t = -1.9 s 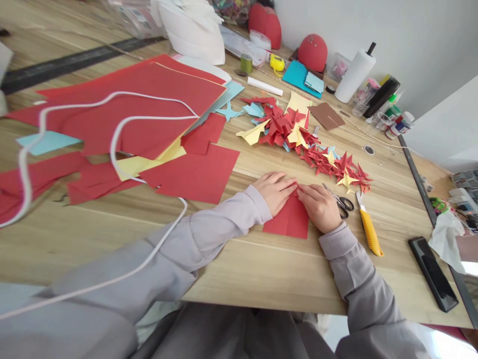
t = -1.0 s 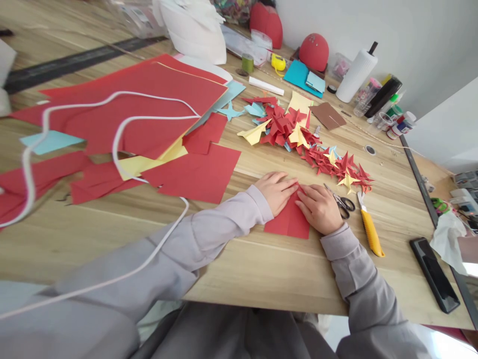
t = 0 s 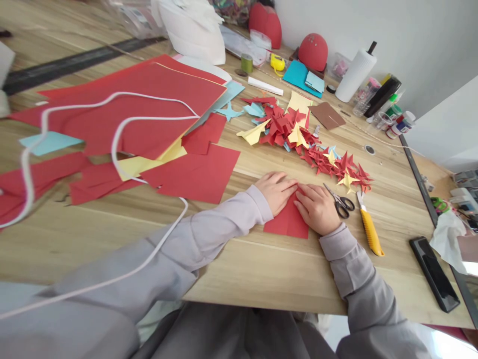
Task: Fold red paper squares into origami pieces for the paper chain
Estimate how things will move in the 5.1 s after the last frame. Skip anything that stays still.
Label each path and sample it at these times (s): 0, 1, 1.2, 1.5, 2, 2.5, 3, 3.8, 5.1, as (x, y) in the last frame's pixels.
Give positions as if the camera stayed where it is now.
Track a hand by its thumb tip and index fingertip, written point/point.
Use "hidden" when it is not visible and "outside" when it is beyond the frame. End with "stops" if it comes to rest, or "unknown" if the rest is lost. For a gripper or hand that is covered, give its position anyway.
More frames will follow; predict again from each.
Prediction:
right hand: (296, 201)/(293, 196) (296, 201)/(293, 196) (296, 201)/(293, 196) (296, 201)/(293, 196) (296, 201)/(294, 197) (296, 203)/(297, 202) (296, 214)/(305, 216) (303, 197)/(310, 199) (300, 201)/(295, 202)

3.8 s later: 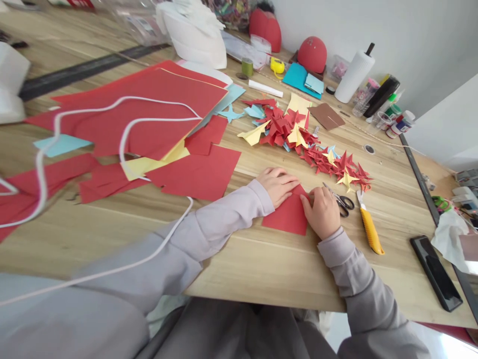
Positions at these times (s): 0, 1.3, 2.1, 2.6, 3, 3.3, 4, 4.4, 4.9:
left hand: (292, 193)/(300, 183) (289, 195)/(294, 191) (288, 195)/(294, 191) (289, 195)/(298, 186) stops
right hand: (303, 196)/(310, 198) (299, 200)/(295, 201) (295, 204)/(290, 199) (295, 205)/(290, 201) (294, 205)/(291, 201) (295, 206)/(291, 201) (296, 207)/(292, 203) (298, 209)/(293, 203) (297, 209)/(294, 208)

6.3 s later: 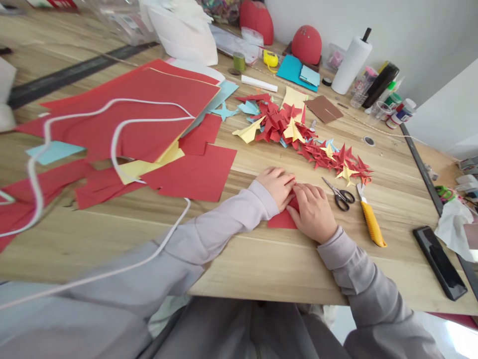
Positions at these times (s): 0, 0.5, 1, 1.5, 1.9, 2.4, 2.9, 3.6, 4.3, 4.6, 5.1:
red origami paper square: (286, 214) (289, 211) (293, 210) (292, 213) (295, 212) (296, 210) (295, 210) (291, 205) (293, 206) (290, 206) (285, 206)
left hand: (294, 194)/(295, 182) (295, 195)/(296, 182) (296, 195)/(297, 183) (294, 192)/(295, 185) (295, 189)/(295, 185) (294, 193)/(294, 187) (295, 194)/(295, 186) (291, 187)/(298, 176) (292, 189)/(299, 177) (293, 189)/(299, 177) (285, 177)/(280, 175)
right hand: (288, 206)/(291, 189) (295, 217)/(297, 206) (307, 201)/(312, 212) (297, 197)/(296, 186) (297, 186)/(294, 178) (302, 180)/(296, 176) (300, 188)/(294, 181) (304, 206)/(298, 194) (317, 193)/(310, 192) (300, 193)/(293, 179) (296, 189)/(292, 180)

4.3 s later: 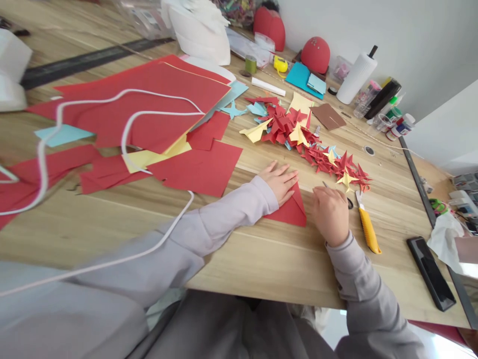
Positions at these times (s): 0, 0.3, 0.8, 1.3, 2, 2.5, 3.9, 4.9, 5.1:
left hand: (293, 191)/(300, 180) (294, 192)/(300, 180) (287, 179)/(283, 176) (280, 188)/(276, 183) (287, 186)/(285, 189) (293, 185)/(294, 183) (291, 198)/(292, 194) (287, 197)/(292, 193) (287, 197)/(292, 193)
right hand: (318, 197)/(310, 195) (301, 196)/(295, 182) (297, 192)/(293, 182) (294, 195)/(286, 188) (293, 195)/(284, 191) (296, 192)/(287, 185) (295, 191)/(294, 176) unknown

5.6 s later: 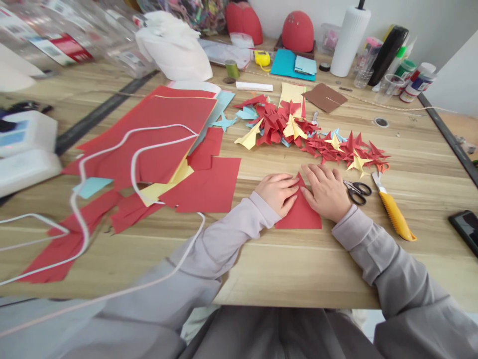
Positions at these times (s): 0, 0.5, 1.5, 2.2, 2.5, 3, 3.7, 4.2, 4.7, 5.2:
left hand: (297, 196)/(301, 190) (297, 195)/(301, 191) (297, 195)/(301, 189) (298, 195)/(299, 190) (297, 196)/(299, 190) (298, 195)/(299, 190) (290, 212)/(289, 215) (298, 200)/(291, 208) (297, 190)/(299, 185) (299, 191)/(300, 183)

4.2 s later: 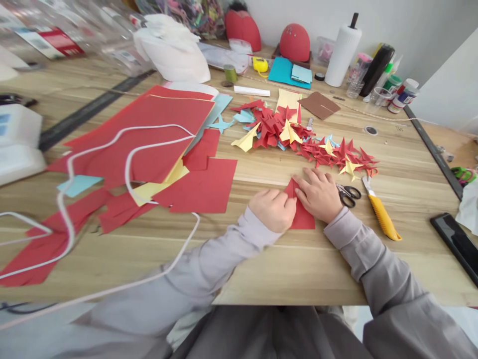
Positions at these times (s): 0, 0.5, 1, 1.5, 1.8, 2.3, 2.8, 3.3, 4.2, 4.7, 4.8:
red origami paper square: (299, 209) (296, 211) (298, 213) (299, 214) (300, 214) (301, 211) (302, 200) (300, 200) (301, 204) (306, 205) (307, 205)
left hand: (292, 202)/(286, 210) (291, 193)/(294, 188) (293, 193)/(295, 186) (295, 192)/(295, 188) (295, 190)/(294, 190) (292, 195)/(290, 202) (292, 202)/(292, 206) (289, 204)/(286, 206) (299, 202)/(301, 197) stops
right hand: (297, 190)/(293, 176) (297, 190)/(296, 177) (298, 190)/(296, 177) (298, 190)/(297, 177) (298, 191)/(294, 177) (297, 188)/(293, 175) (305, 182)/(303, 169) (305, 183)/(302, 169) (301, 189)/(298, 181) (302, 183)/(299, 173) (302, 183)/(299, 173)

